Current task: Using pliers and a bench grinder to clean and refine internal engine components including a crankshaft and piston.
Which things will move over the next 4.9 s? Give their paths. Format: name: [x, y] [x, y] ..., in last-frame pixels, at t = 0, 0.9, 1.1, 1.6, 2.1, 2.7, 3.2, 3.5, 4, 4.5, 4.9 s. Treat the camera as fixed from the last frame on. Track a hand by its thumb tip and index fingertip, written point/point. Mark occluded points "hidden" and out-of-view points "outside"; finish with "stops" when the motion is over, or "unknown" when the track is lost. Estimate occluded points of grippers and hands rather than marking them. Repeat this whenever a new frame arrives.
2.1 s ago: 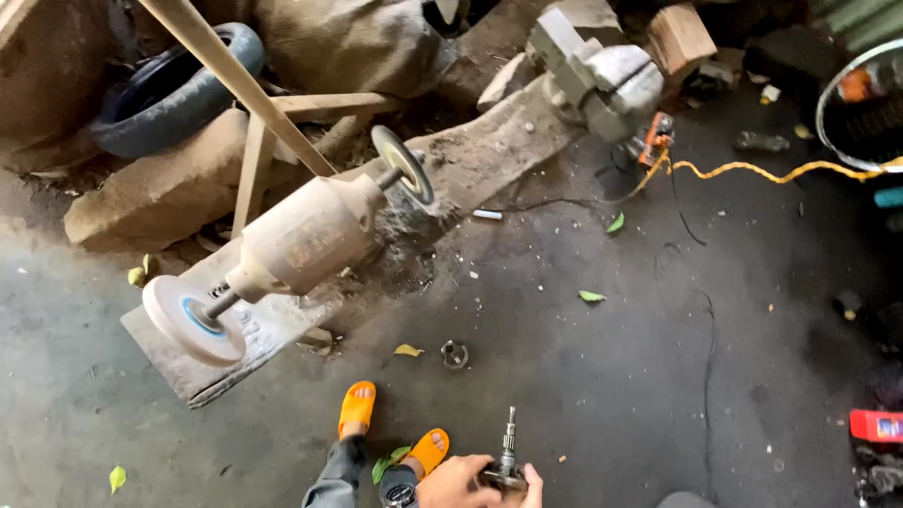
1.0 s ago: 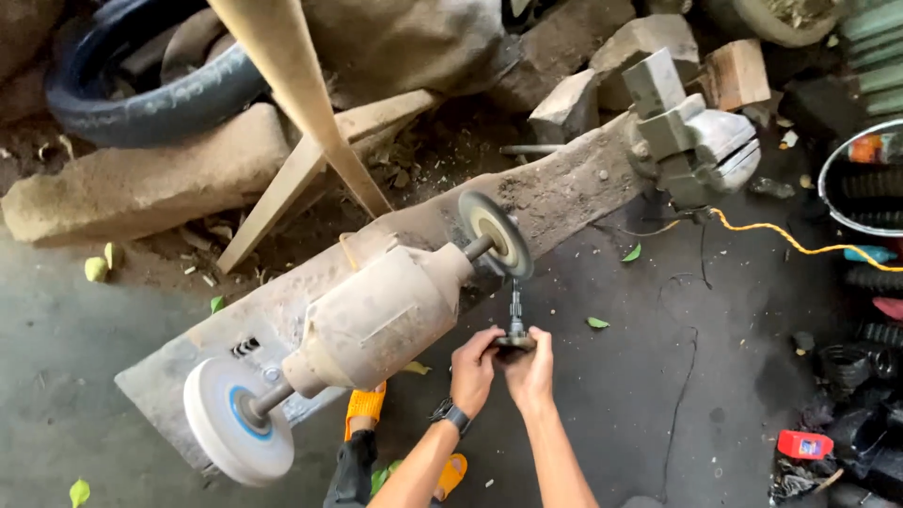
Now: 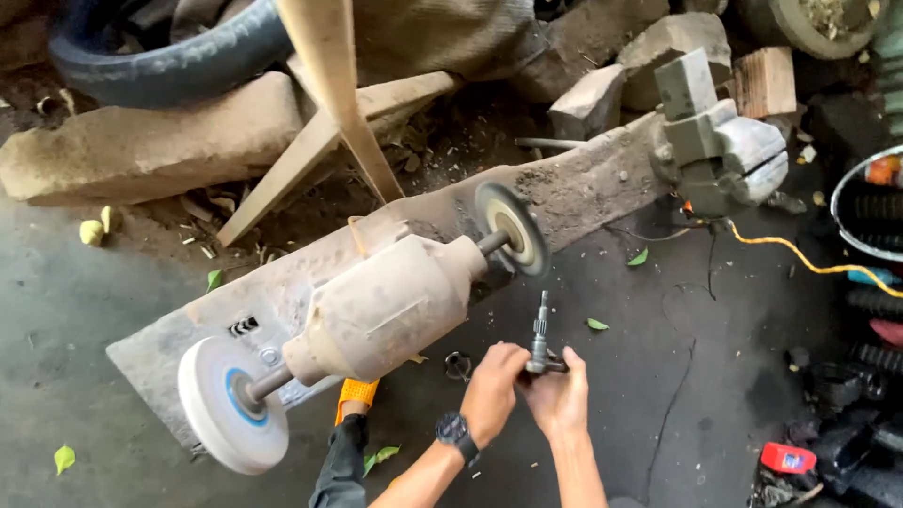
crankshaft half with splined shaft: [540, 350] [539, 348] [537, 284] [541, 343] [534, 284] [536, 332] [536, 330] [544, 337] [544, 320] [539, 306] [538, 318]
left hand: [513, 368]/[526, 353] [515, 375]/[535, 351] [517, 301]/[513, 286] [512, 359]/[525, 342] [511, 298]/[508, 294] [514, 351]/[521, 324] [506, 345]/[518, 329] [523, 359]/[537, 336] [518, 333]/[521, 317] [516, 318]/[511, 312] [512, 333]/[518, 317]
right hand: [568, 349]/[544, 352] [562, 344]/[541, 346] [562, 278]/[544, 277] [563, 342]/[547, 342] [557, 279]/[539, 278] [557, 327]/[534, 325] [556, 330]/[535, 330] [564, 337]/[544, 344] [565, 317]/[545, 316] [562, 296]/[536, 299] [557, 316]/[540, 315]

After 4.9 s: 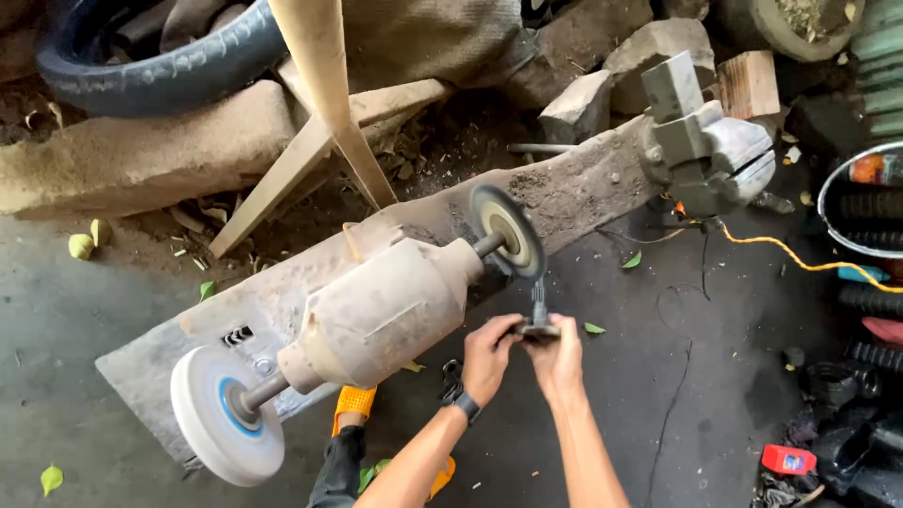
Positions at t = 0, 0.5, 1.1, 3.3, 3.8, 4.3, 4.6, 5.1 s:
crankshaft half with splined shaft: [539, 319] [539, 308] [534, 352] hidden hidden outside outside [564, 284]
left hand: [513, 334]/[518, 318] [514, 322]/[506, 308] [503, 374]/[515, 354] unknown
right hand: [558, 317]/[541, 316] [557, 299]/[538, 300] [557, 349]/[533, 352] unknown

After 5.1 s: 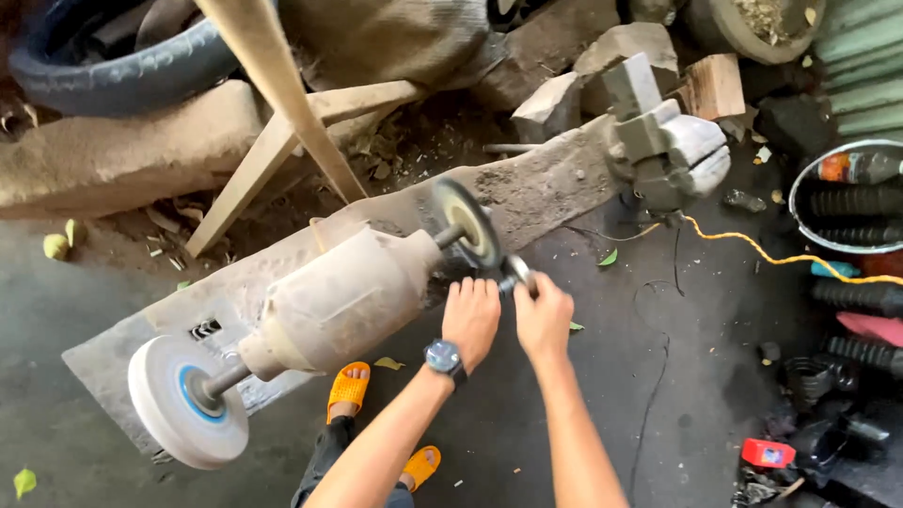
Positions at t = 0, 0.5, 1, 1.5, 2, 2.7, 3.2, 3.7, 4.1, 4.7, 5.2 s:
crankshaft half with splined shaft: [515, 278] [513, 270] [516, 258] [517, 262] [518, 272] [508, 362] [492, 301] [467, 301] [495, 305] [469, 294] [502, 295]
left hand: [489, 306]/[488, 299] [492, 286]/[484, 285] [501, 276]/[487, 275] [504, 278]/[489, 283] [502, 283]/[488, 292] [490, 369]/[498, 367] [474, 301]/[474, 294] [455, 304]/[456, 304] [479, 307]/[477, 307] [459, 303]/[458, 302] [488, 298]/[485, 295]
right hand: [522, 286]/[527, 282] [519, 281]/[526, 271] [515, 281]/[526, 258] [519, 283]/[523, 268] [522, 290]/[533, 285] [508, 377]/[503, 363] [492, 294]/[487, 308] [462, 294]/[468, 305] [503, 303]/[495, 318] [470, 292]/[472, 303] [507, 297]/[505, 307]

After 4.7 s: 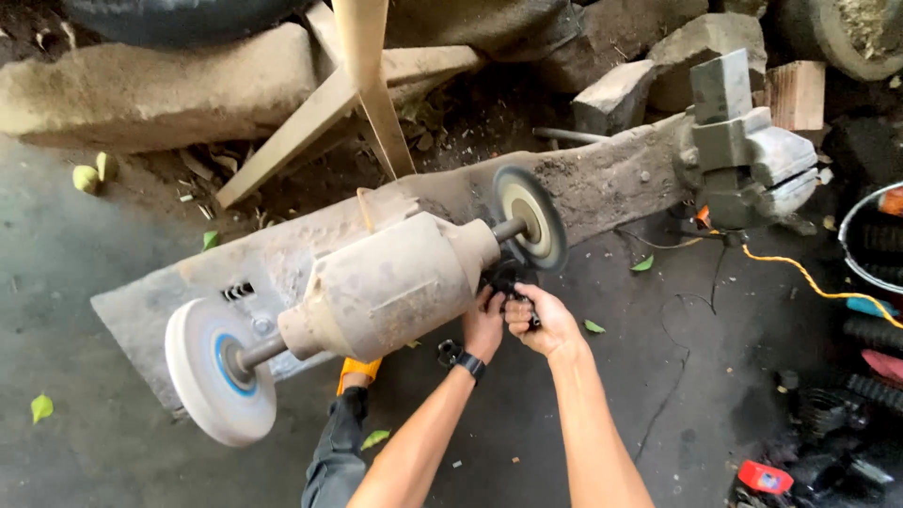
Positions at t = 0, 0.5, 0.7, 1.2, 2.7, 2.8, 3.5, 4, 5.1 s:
crankshaft half with splined shaft: [511, 289] [550, 297] [529, 286] [550, 298] [561, 327] [561, 304] [571, 287] [535, 330] [540, 324]
left hand: [498, 297]/[496, 295] [533, 297]/[529, 293] [511, 294]/[511, 292] [531, 302]/[527, 296] [515, 336]/[524, 324] [523, 311]/[535, 313] [535, 301]/[548, 301] [501, 319]/[521, 315] [515, 330]/[527, 327]
right hand: [514, 289]/[516, 301] [556, 300]/[553, 311] [526, 290]/[530, 299] [554, 302]/[558, 317] [560, 347]/[562, 324] [559, 318]/[566, 302] [558, 304]/[571, 286] [554, 341]/[540, 321] [541, 347]/[537, 320]

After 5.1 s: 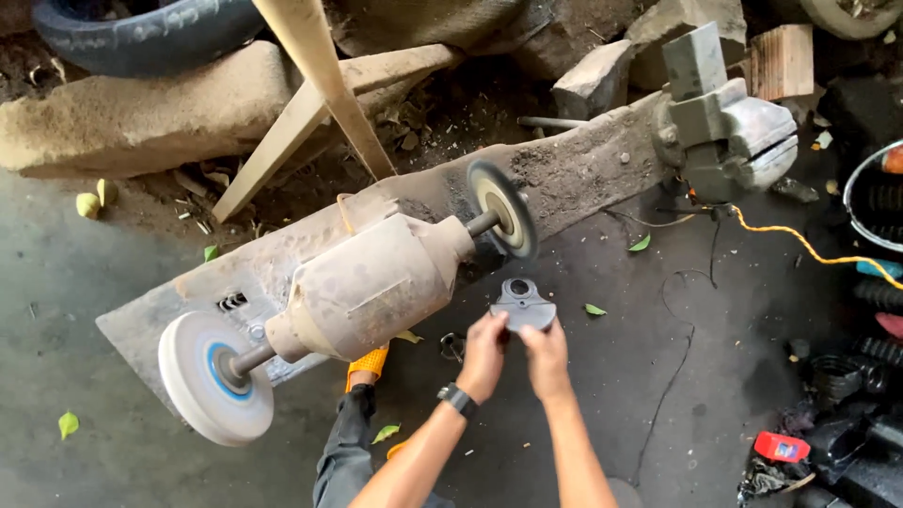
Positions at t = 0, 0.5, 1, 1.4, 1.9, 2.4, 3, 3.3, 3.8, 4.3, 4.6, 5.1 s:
crankshaft half with splined shaft: [522, 306] [529, 270] [515, 272] [534, 286] [532, 265] [517, 346] [524, 459] [494, 393] [473, 369] stops
crankshaft half with smooth tapered shaft: [451, 346] [451, 346] [451, 346] [451, 346] [451, 346] [451, 346] [451, 346] [449, 352] [439, 364] [456, 467] [474, 456] [512, 264]
left hand: [499, 314]/[512, 310] [501, 272]/[513, 277] [486, 284]/[497, 288] [504, 295]/[515, 298] [504, 277]/[513, 280] [495, 377]/[504, 334] [449, 427]/[449, 413] [444, 373]/[449, 349] [445, 361]/[439, 356] [468, 459]/[460, 468] [482, 470]/[473, 463] [491, 290]/[489, 282]
right hand: [522, 329]/[519, 302] [519, 275]/[520, 265] [504, 287]/[509, 276] [527, 298]/[531, 280] [525, 277]/[527, 269] [518, 383]/[518, 340] [515, 460]/[516, 469] [487, 398]/[492, 408] [475, 372]/[480, 381] [483, 484]/[476, 458] [495, 466]/[475, 455] [545, 268]/[529, 275]

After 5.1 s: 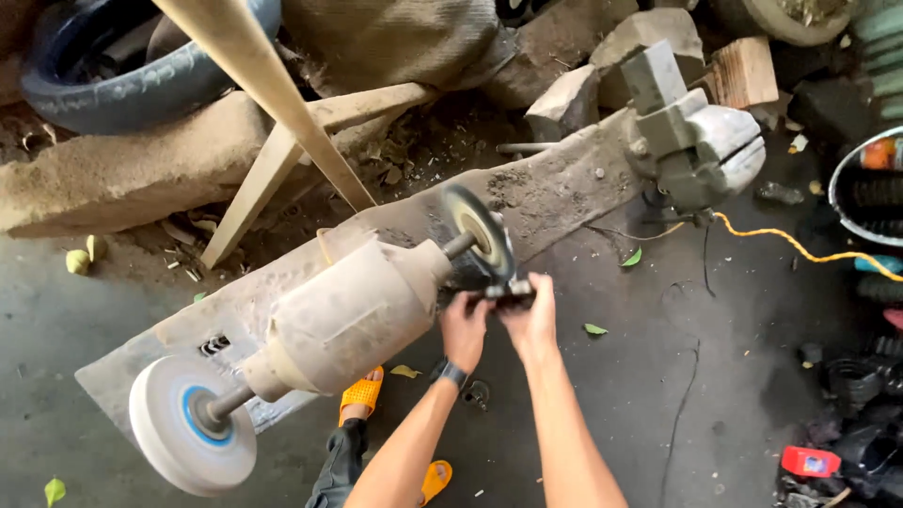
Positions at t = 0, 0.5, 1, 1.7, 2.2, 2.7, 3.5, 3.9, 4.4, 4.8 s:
crankshaft half with smooth tapered shaft: [506, 279] [519, 331] [525, 312] [532, 366] [527, 316] [526, 358] [530, 379] [560, 448] [531, 337] [522, 322]
left hand: [487, 306]/[485, 299] [488, 352]/[496, 334] [496, 328]/[493, 312] [518, 397]/[534, 370] [494, 330]/[494, 315] [499, 380]/[509, 348] [494, 405]/[506, 383] [532, 503]/[555, 463] [503, 367]/[511, 334] [488, 333]/[491, 314]
right hand: [539, 280]/[524, 289] [542, 337]/[524, 334] [549, 301]/[529, 304] [561, 361]/[542, 368] [539, 308]/[523, 311] [553, 348]/[527, 353] [560, 375]/[525, 373] [590, 440]/[525, 426] [559, 335]/[528, 334] [542, 313]/[512, 311]

